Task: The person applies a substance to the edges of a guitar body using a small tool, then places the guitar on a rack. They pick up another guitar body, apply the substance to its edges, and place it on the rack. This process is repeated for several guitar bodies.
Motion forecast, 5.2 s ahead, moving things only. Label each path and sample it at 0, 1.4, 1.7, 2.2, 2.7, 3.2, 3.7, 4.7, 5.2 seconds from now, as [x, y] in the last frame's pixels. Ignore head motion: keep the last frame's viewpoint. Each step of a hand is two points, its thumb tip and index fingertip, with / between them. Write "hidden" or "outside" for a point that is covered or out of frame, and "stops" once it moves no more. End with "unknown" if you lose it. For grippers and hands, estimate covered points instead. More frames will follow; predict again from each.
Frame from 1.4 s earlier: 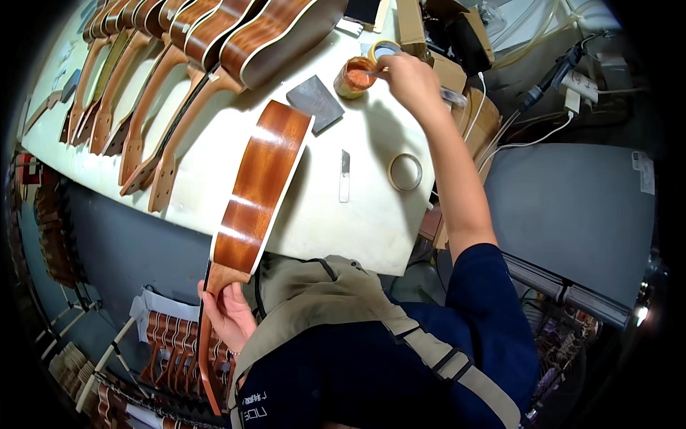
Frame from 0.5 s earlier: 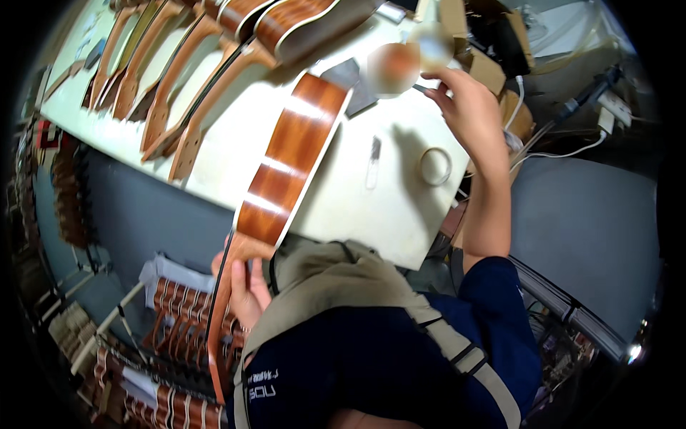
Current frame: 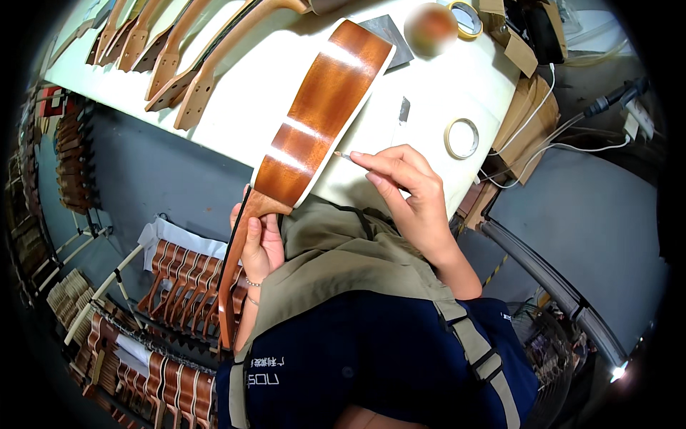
glossy brown ukulele: [309, 134] [307, 143] [307, 143] [307, 142] [309, 141] [308, 141] [295, 131] [357, 172] [348, 164]
slim metal applicator knife: [370, 164] [372, 194] [373, 195] [366, 208] [370, 204] [364, 211] [447, 60] [467, 94] [467, 94]
thin roll of masking tape: [462, 138] [462, 138] [462, 138] [462, 138] [462, 138] [462, 138] [462, 138] [438, 127] [444, 67]
left hand: [249, 219]/[240, 205] [251, 221]/[245, 203] [251, 220]/[246, 203] [251, 219]/[245, 204] [250, 219]/[245, 202] [250, 217]/[244, 200] [222, 217]/[222, 199] [361, 123]/[358, 67] [332, 105]/[324, 108]
right hand: [374, 182]/[358, 158] [366, 196]/[340, 179] [364, 200]/[339, 183] [353, 212]/[332, 198] [353, 203]/[336, 189] [351, 213]/[339, 206] [444, 53]/[450, 51] [444, 143]/[436, 124] [388, 134]/[399, 116]

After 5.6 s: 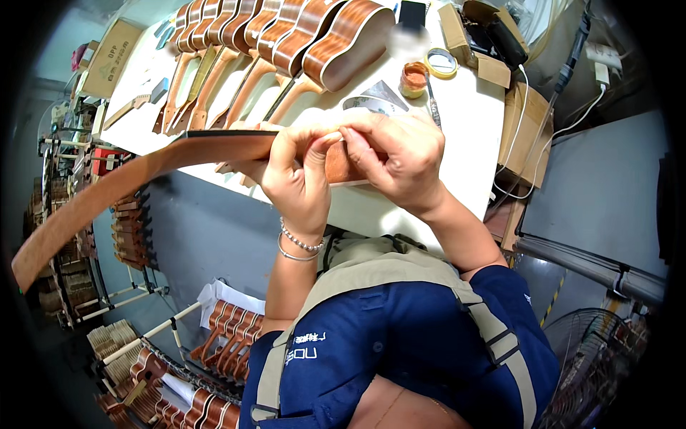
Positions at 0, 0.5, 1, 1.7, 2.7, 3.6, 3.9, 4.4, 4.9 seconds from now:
glossy brown ukulele: [339, 163] [313, 170] [313, 176] [294, 181] [312, 169] [311, 169] [316, 182] [322, 182] [325, 181]
slim metal applicator knife: [433, 107] [433, 107] [433, 107] [433, 107] [433, 107] [426, 92] [352, 167] [304, 183] [302, 184]
thin roll of masking tape: [370, 113] [313, 67] [377, 122] [362, 130] hidden [468, 158] stops
left hand: [328, 132]/[321, 129] [244, 156]/[255, 136] [220, 175]/[186, 159] [210, 190]/[178, 178] [233, 175]/[195, 164] [261, 216]/[238, 199] [283, 252]/[257, 240] [301, 251]/[274, 236] [304, 249]/[276, 230]
right hand: [357, 134]/[358, 128] [294, 140]/[293, 117] [356, 152]/[359, 150] [329, 179]/[335, 174] [430, 145]/[425, 130] [425, 98]/[425, 94] [387, 202]/[371, 182] [377, 206]/[359, 188] [381, 201]/[363, 190]

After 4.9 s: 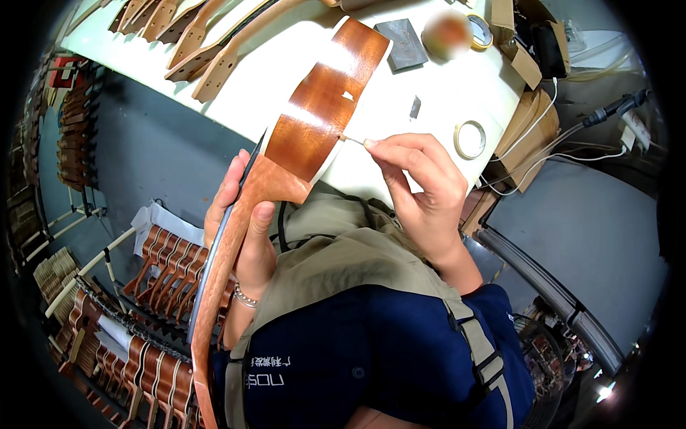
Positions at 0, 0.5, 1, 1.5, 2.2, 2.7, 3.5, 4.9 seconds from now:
glossy brown ukulele: [317, 116] [317, 116] [318, 114] [319, 113] [324, 96] [325, 85] [379, 43] [397, 42]
slim metal applicator knife: [391, 156] [407, 165] [406, 163] [407, 170] [425, 143] [429, 147] [480, 111] [488, 123]
right hand: [387, 164]/[374, 145] [399, 174]/[378, 143] [405, 166]/[382, 140] [407, 173]/[380, 148] [415, 145]/[396, 114] [418, 146]/[398, 122] [428, 83]/[422, 50] [443, 99]/[430, 68]

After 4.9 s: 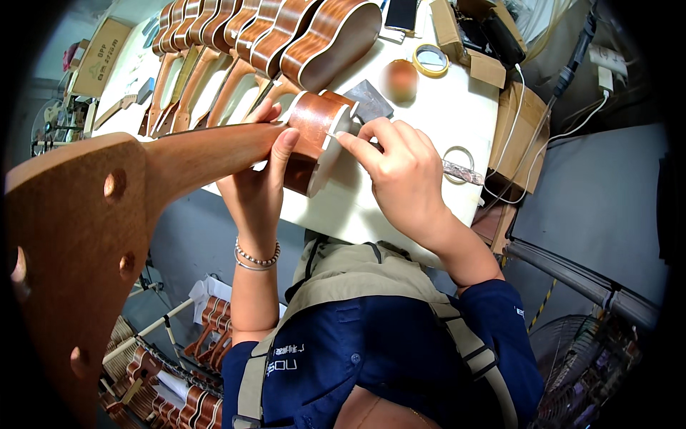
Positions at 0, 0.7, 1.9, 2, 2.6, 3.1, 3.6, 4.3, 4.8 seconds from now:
glossy brown ukulele: [313, 134] [310, 137] [307, 189] [302, 194] [289, 211] [290, 202] [292, 200] [297, 215] [320, 211]
slim metal applicator knife: [407, 159] [415, 158] [418, 121] stops
left hand: [295, 131]/[269, 103] [290, 133]/[266, 109] [214, 237]/[216, 202] [210, 232]/[220, 206] [211, 242]/[221, 224] [209, 239]/[223, 226] [207, 246]/[219, 224] [209, 255]/[213, 228] [235, 255]/[237, 233]
right hand: [375, 153]/[351, 136] [388, 153]/[365, 137] [411, 157]/[386, 152] [415, 163]/[383, 157] [398, 179]/[363, 169] [395, 175]/[360, 166] [413, 167]/[376, 161] [392, 182]/[385, 161] [395, 186]/[396, 156]

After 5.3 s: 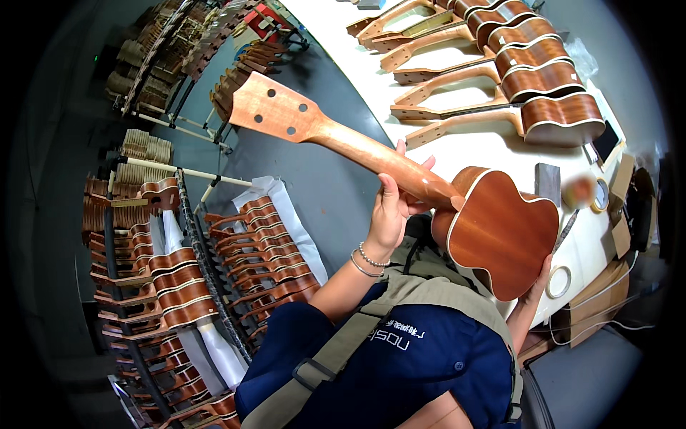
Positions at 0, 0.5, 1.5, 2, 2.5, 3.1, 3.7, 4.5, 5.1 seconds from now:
glossy brown ukulele: [488, 225] [458, 229] [360, 204] [285, 235] [148, 235] [164, 253] [166, 243] hidden hidden
brown ukulele with yellow-taped fretboard: [156, 196] [156, 196] [156, 196] [156, 196] [156, 196] [156, 196] [156, 196] [242, 193] [403, 192]
left hand: [381, 173]/[398, 145] [348, 164]/[389, 157] [270, 169]/[274, 158] [212, 204]/[207, 200] [100, 239]/[100, 243] [118, 259]/[116, 273] [128, 213]/[114, 231] unknown
right hand: [551, 256]/[535, 235] [530, 249]/[511, 250] [496, 218]/[459, 230] [455, 194]/[428, 210] [370, 156]/[361, 177] [312, 143]/[312, 162] [318, 143]/[317, 161] [330, 171]/[330, 185] [469, 227]/[460, 211]

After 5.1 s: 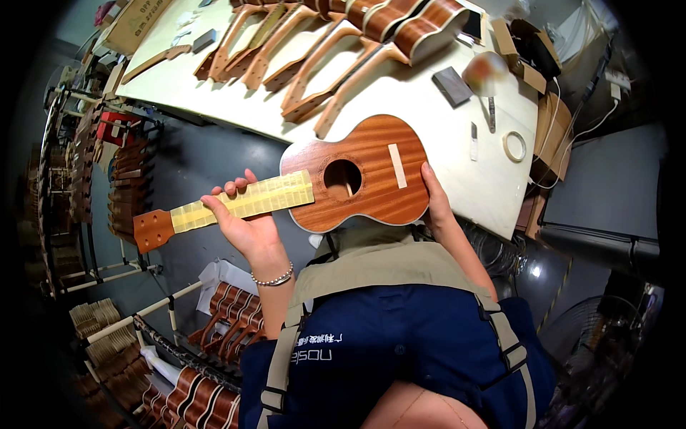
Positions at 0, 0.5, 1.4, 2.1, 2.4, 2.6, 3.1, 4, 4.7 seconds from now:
brown ukulele with yellow-taped fretboard: [345, 178] [381, 172] [376, 166] [366, 170] [353, 182] [351, 189] [339, 202] stops
slim metal applicator knife: [491, 112] [491, 112] [491, 112] [491, 112] [491, 100] [495, 89] [452, 148] [453, 140] [456, 141]
left hand: [201, 201]/[218, 193] [279, 185]/[285, 168] [277, 172]/[286, 162] [275, 181]/[283, 172] [275, 170]/[282, 165] [277, 163]/[282, 164] [282, 158]/[276, 164] stops
right hand: [426, 161]/[406, 157] [460, 145]/[437, 146] [491, 130]/[451, 120] [480, 137]/[448, 124] [485, 98]/[499, 92] [488, 93]/[491, 85] [439, 156]/[426, 150] [442, 148]/[425, 149] [446, 150]/[427, 151]

